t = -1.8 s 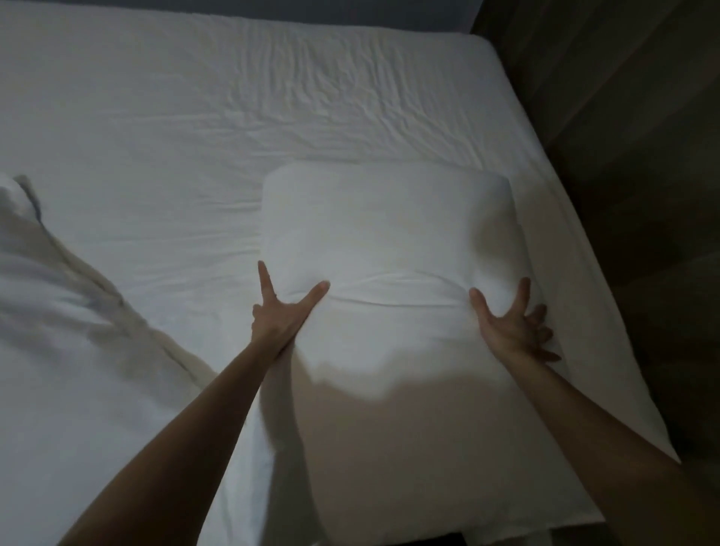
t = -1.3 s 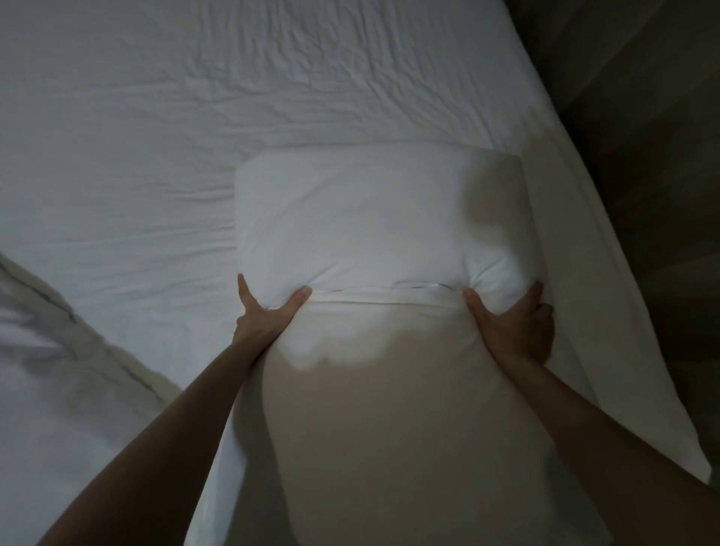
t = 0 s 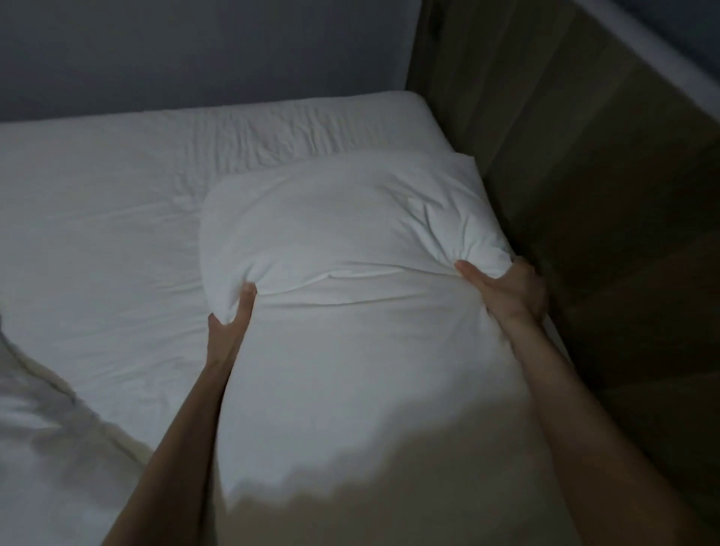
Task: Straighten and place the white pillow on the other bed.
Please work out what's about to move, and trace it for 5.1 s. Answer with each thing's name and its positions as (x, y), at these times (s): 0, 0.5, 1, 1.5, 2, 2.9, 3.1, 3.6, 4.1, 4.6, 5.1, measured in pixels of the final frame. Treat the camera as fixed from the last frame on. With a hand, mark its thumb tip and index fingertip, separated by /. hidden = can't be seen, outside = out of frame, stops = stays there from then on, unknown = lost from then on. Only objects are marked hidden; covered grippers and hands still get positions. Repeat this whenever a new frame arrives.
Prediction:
folded white duvet: (366, 338) (428, 259) (431, 264) (431, 262) (437, 243) (457, 219) stops
white pillow: (51, 467) (51, 467) (51, 467) (51, 467) (51, 467) (51, 467) (51, 467) (51, 467) (51, 467) (51, 467) outside
left hand: (249, 280)/(236, 290) (393, 196)/(347, 216) (479, 246)/(459, 217) (491, 306)/(457, 259) (464, 362)/(438, 304) outside/(94, 502) outside outside outside outside outside
right hand: (456, 260)/(503, 264) (523, 179)/(545, 168) (513, 246)/(522, 225) (516, 290)/(544, 261) (521, 338)/(555, 309) outside/(287, 495) outside outside outside outside outside/(23, 454)

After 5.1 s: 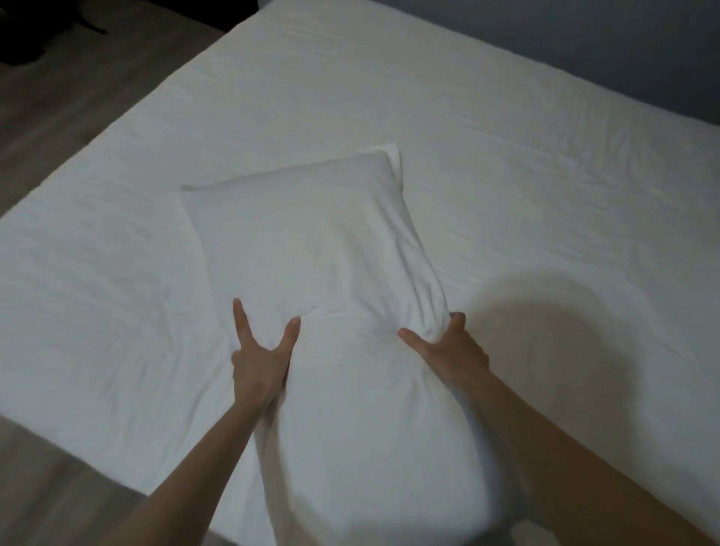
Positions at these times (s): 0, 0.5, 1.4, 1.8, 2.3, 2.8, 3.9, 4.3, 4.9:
white pillow: (349, 343) (411, 421) hidden hidden hidden hidden outside outside outside
left hand: (296, 316)/(229, 299) (308, 289)/(245, 275) unknown
right hand: (400, 328)/(448, 320) (486, 330)/(525, 347) unknown

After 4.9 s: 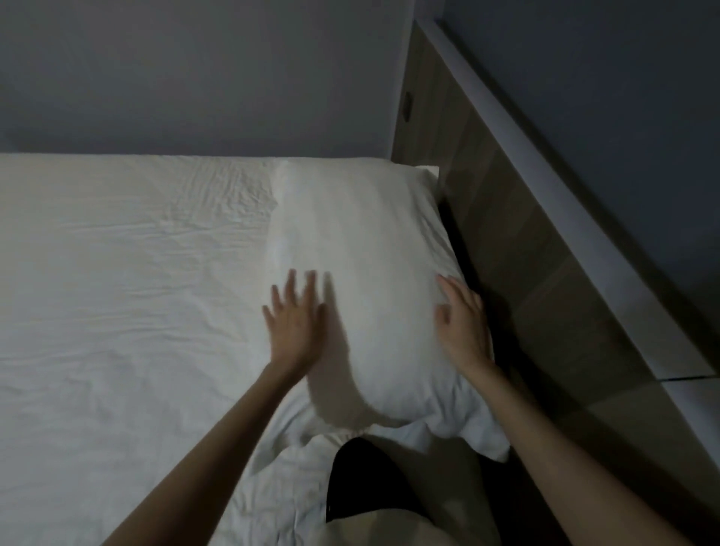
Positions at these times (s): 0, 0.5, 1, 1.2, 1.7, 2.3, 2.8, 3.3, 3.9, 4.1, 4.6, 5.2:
left hand: (322, 303)/(307, 271) (322, 335)/(291, 311) (355, 265)/(340, 243) (357, 240)/(329, 220) (329, 197)/(299, 197) (339, 176)/(328, 158) (350, 174)/(335, 171) (356, 164)/(350, 154) (350, 172)/(338, 167) (357, 182)/(334, 177) (352, 259)/(313, 239) (356, 290)/(338, 259)
right hand: (444, 308)/(442, 279) (425, 330)/(441, 304) (371, 274)/(384, 249) (368, 245)/(386, 223) (393, 209)/(420, 199) (412, 188)/(413, 173) (388, 178)/(394, 173) (373, 164)/(368, 156) (379, 173)/(385, 168) (382, 183)/(397, 179) (405, 259)/(430, 244) (427, 292)/(437, 276)

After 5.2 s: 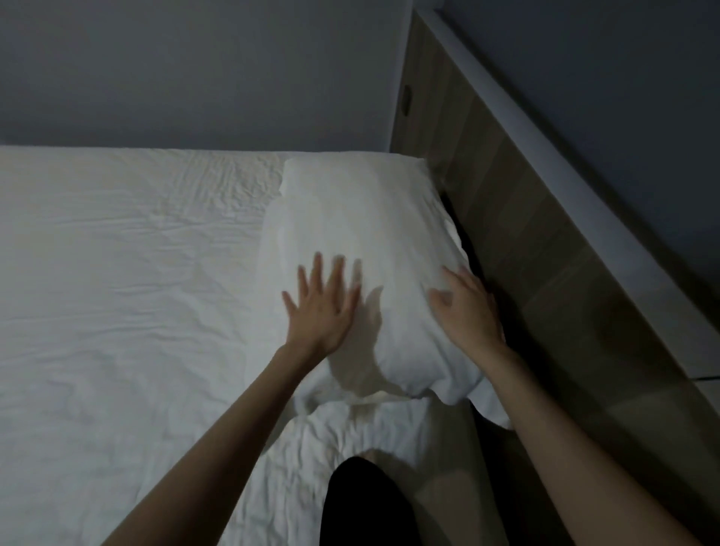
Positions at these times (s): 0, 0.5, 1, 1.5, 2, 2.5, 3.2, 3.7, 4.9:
folded white duvet: hidden (372, 386) (372, 386) (372, 386) (372, 386) (372, 386) (351, 367) (347, 345) (331, 309)
white pillow: (369, 270) (368, 269) (374, 253) (370, 267) stops
left hand: (357, 285)/(337, 252) (384, 390)/(369, 303) (363, 326)/(362, 254) (343, 375)/(352, 329) (363, 428)/(369, 406) (398, 415)/(405, 393) (412, 419)/(413, 386) (406, 389)/(416, 378) (419, 388)/(431, 373)
right hand: (432, 287)/(442, 270) (399, 365)/(429, 305) (407, 324)/(417, 260) (443, 361)/(440, 342) (430, 409)/(430, 413) (435, 407)/(433, 407) (406, 388)/(409, 395) (415, 389)/(412, 404) (437, 386)/(447, 373)

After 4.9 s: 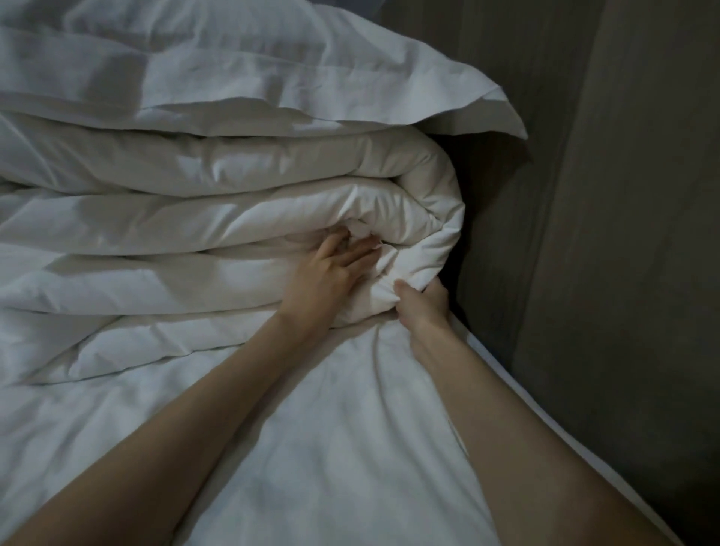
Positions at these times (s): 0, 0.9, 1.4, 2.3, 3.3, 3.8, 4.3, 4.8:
folded white duvet: (219, 236) (222, 228) (232, 229) (265, 331) (265, 331) (265, 331) (265, 331) (229, 290)
left hand: (358, 270)/(374, 249) (297, 290)/(330, 262) (296, 294)/(319, 265) unknown
right hand: (393, 282)/(407, 275) (345, 305)/(345, 307) (353, 309)/(352, 313) unknown

